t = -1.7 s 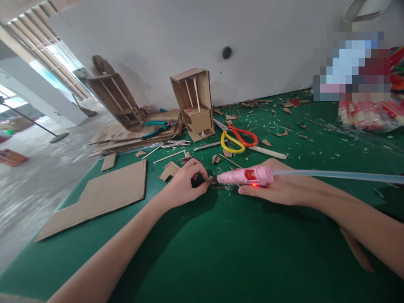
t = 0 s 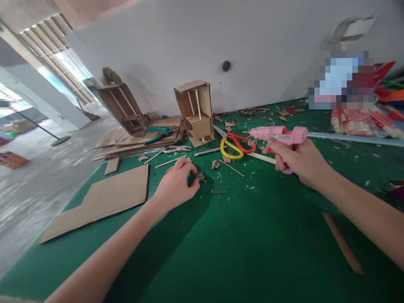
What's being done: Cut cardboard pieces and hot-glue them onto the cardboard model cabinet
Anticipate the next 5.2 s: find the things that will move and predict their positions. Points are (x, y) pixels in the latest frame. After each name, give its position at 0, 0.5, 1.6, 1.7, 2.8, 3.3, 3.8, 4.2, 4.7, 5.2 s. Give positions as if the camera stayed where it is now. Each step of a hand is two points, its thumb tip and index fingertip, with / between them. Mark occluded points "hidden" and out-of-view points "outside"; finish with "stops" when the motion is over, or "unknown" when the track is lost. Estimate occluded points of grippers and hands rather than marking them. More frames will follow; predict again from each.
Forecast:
pink hot glue gun: (273, 150) (284, 136) (277, 139) (276, 139) (248, 161) stops
left hand: (197, 179)/(195, 175) (211, 172)/(223, 154) (212, 164)/(217, 143) (212, 162)/(216, 143) (218, 168)/(215, 164) (218, 167)/(215, 165) (217, 167)/(214, 166) (218, 167)/(214, 166) (211, 167)/(214, 166) (219, 169)/(214, 167)

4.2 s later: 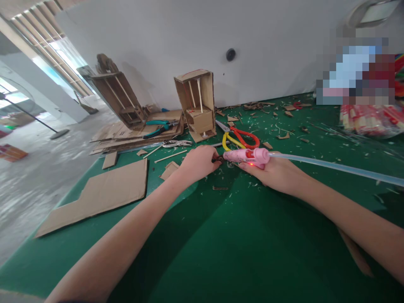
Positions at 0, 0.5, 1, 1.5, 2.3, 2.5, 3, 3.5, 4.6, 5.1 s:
left hand: (220, 162)/(216, 161) (212, 163)/(216, 161) (221, 165)/(216, 163) (217, 166)/(219, 149) (215, 159)/(227, 158) (216, 159)/(226, 158) (216, 159)/(224, 160) (218, 163)/(226, 158) (215, 158)/(223, 154) (217, 160)/(224, 158)
right hand: (241, 164)/(232, 158) (241, 165)/(234, 160) (241, 165)/(234, 163) (244, 165)/(234, 159) (245, 167)/(237, 160) (244, 169)/(234, 159) (244, 170)/(232, 163) (244, 172)/(230, 160) (244, 165)/(236, 160) (244, 165)/(240, 166)

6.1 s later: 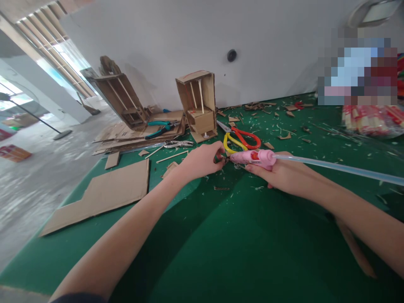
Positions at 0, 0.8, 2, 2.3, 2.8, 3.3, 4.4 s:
right hand: (246, 166)/(247, 170) (247, 166)/(247, 169) (248, 166)/(243, 166) (248, 166)/(244, 167) (248, 166)/(249, 172) (248, 167)/(242, 166) (247, 166)/(238, 164)

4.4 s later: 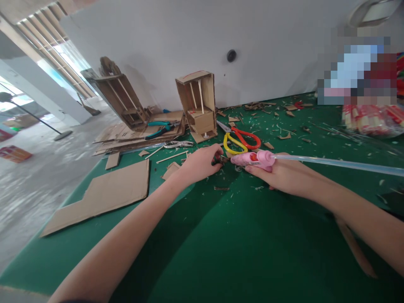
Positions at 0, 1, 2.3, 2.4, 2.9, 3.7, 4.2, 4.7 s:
pink hot glue gun: (254, 158) (257, 157) (248, 168) (245, 169) (230, 165) stops
left hand: (220, 165)/(221, 157) (200, 168)/(201, 166) (201, 170)/(204, 171) (200, 170)/(204, 172) (198, 170)/(204, 174) (197, 172)/(203, 174) (196, 172)/(199, 175) (197, 173)/(196, 175)
right hand: (247, 166)/(238, 164) (246, 164)/(244, 161) (241, 175)/(233, 172) (236, 177)/(235, 181) (223, 172)/(223, 174) (225, 175)/(224, 174) (225, 174)/(228, 180) (224, 174)/(226, 179)

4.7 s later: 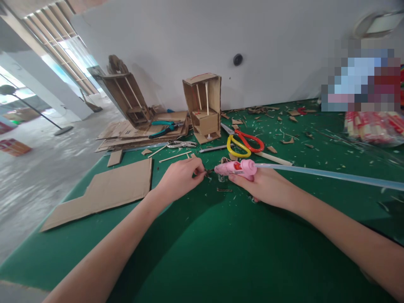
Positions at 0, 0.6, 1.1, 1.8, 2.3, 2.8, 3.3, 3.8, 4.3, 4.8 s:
pink hot glue gun: (238, 168) (238, 168) (238, 168) (239, 167) hidden (285, 122) (282, 125) stops
small folded cardboard piece: (208, 173) (208, 172) (208, 172) (209, 171) (208, 171) (210, 172) (209, 171) (213, 171) (216, 167) (217, 169)
left hand: (201, 173)/(200, 176) (201, 174)/(199, 176) (201, 174)/(200, 177) (201, 174)/(199, 176) (202, 170)/(201, 171) (203, 171)/(204, 173) (202, 169)/(203, 171) (204, 169)/(205, 170) (210, 166)/(206, 168) (211, 165)/(206, 168)
right hand: (229, 176)/(229, 181) (229, 175)/(229, 180) (229, 175)/(224, 175) (229, 175)/(234, 185) (266, 134)/(264, 145) (269, 129)/(277, 141) (288, 150)/(317, 155) (223, 179)/(217, 171) (224, 172)/(220, 175) (223, 174)/(221, 160)

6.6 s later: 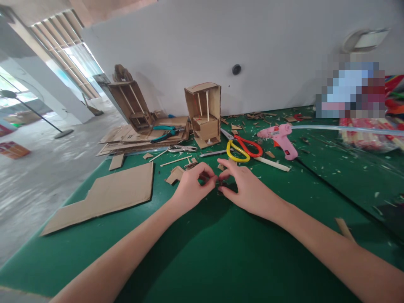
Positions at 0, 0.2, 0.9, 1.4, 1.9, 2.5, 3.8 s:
small folded cardboard piece: (218, 181) (222, 181) (221, 179) (223, 177) (246, 153) (225, 169) (229, 166)
small folded cardboard piece: (221, 167) (221, 167) (221, 167) (221, 167) (221, 167) (219, 177) hidden
left hand: (213, 178)/(213, 179) (204, 168)/(203, 164) (212, 181)/(210, 183) (218, 179)/(217, 183) (194, 165)/(192, 170) (230, 183)/(220, 178) (227, 179)/(225, 184)
right hand: (223, 187)/(215, 162) (224, 185)/(217, 160) (225, 178)/(223, 161) (226, 177)/(225, 159) (250, 149)/(255, 139) (228, 168)/(232, 158) (233, 161)/(237, 155)

